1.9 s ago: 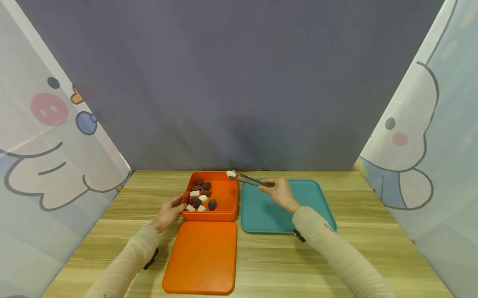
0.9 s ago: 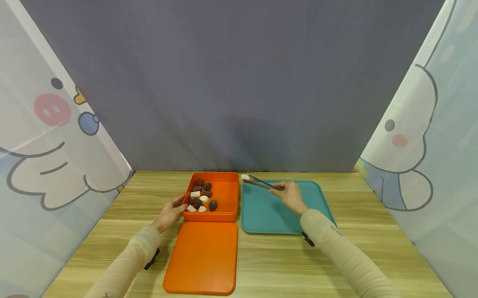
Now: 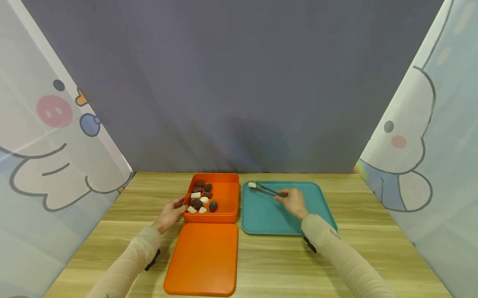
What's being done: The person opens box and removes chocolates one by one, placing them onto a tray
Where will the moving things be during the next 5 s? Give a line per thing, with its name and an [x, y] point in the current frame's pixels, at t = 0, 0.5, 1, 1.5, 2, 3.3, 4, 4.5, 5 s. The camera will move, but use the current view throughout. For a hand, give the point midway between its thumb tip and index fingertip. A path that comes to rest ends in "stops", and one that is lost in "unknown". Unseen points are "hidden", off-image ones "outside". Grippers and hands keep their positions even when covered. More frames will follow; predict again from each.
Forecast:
metal tongs: [269, 191] [266, 191] [265, 190] [264, 188] [262, 182] [241, 184] [231, 189] [229, 197] [228, 202]
right hand: [276, 197] [274, 199] [273, 198] [272, 196] [268, 188] [247, 191] [239, 196] [236, 203] [234, 207]

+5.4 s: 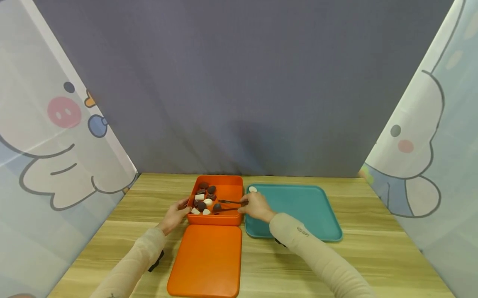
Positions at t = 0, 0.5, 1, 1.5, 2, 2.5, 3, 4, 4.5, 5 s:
metal tongs: [231, 206] [230, 205] [230, 205] [231, 205] [234, 197] [239, 194] [250, 191] [270, 189] [280, 190] [282, 192]
dark oval chocolate: [217, 208] [218, 206] [218, 206] [216, 204] [217, 194] [221, 190] [232, 186] [252, 182] [262, 183] [266, 187]
right hand: [236, 210] [236, 210] [235, 210] [236, 210] [239, 204] [245, 202] [256, 200] [276, 197] [285, 197] [289, 200]

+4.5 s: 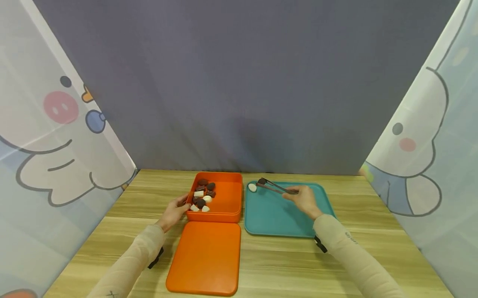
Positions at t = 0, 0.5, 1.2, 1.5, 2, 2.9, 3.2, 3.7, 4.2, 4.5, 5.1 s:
metal tongs: [279, 188] [282, 190] [280, 193] [280, 193] [282, 192] [266, 190] [257, 193] [238, 199] [229, 202] [226, 204] [223, 206]
right hand: [284, 195] [288, 198] [287, 200] [287, 201] [289, 200] [274, 198] [263, 200] [245, 207] [235, 208] [232, 208] [227, 211]

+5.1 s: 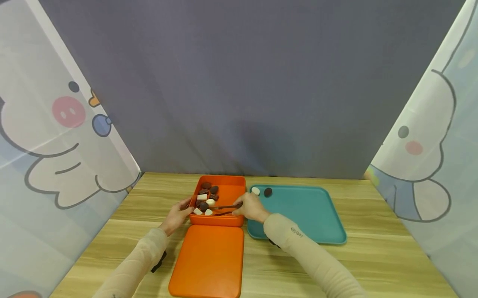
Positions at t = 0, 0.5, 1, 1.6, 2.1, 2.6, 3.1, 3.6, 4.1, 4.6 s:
metal tongs: [226, 209] [227, 209] [227, 209] [230, 208] [232, 206] [238, 203] [248, 201] [260, 198] [276, 193] [290, 194]
white heart-shaped chocolate: [208, 213] [208, 213] [209, 211] [211, 209] [213, 206] [217, 202] [225, 199] [236, 194] [253, 188] [267, 187]
right hand: [230, 214] [231, 214] [231, 214] [236, 213] [239, 211] [245, 210] [254, 209] [266, 205] [285, 200] [299, 201]

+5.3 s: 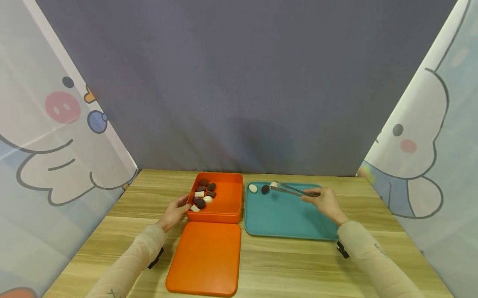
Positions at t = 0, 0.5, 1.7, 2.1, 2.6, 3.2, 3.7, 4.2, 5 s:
metal tongs: [296, 191] [300, 194] [295, 195] [295, 195] [295, 194] [291, 190] [275, 187] [254, 187] [233, 188]
right hand: [305, 197] [308, 201] [304, 202] [304, 202] [305, 203] [300, 198] [284, 195] [261, 195] [238, 194]

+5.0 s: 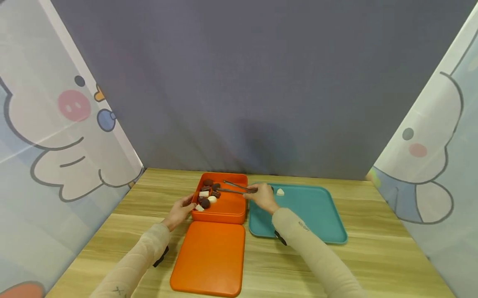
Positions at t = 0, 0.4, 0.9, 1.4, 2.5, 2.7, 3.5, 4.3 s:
metal tongs: [238, 189] [234, 187] [232, 186] [231, 187] [229, 188] [230, 188] [234, 191] [252, 194]
dark rounded chocolate: [216, 187] [216, 187] [216, 187] [216, 187] [215, 185] [215, 185] [215, 187] [232, 189]
right hand: [243, 195] [238, 193] [234, 192] [232, 193] [232, 193] [233, 193] [238, 198] [258, 202]

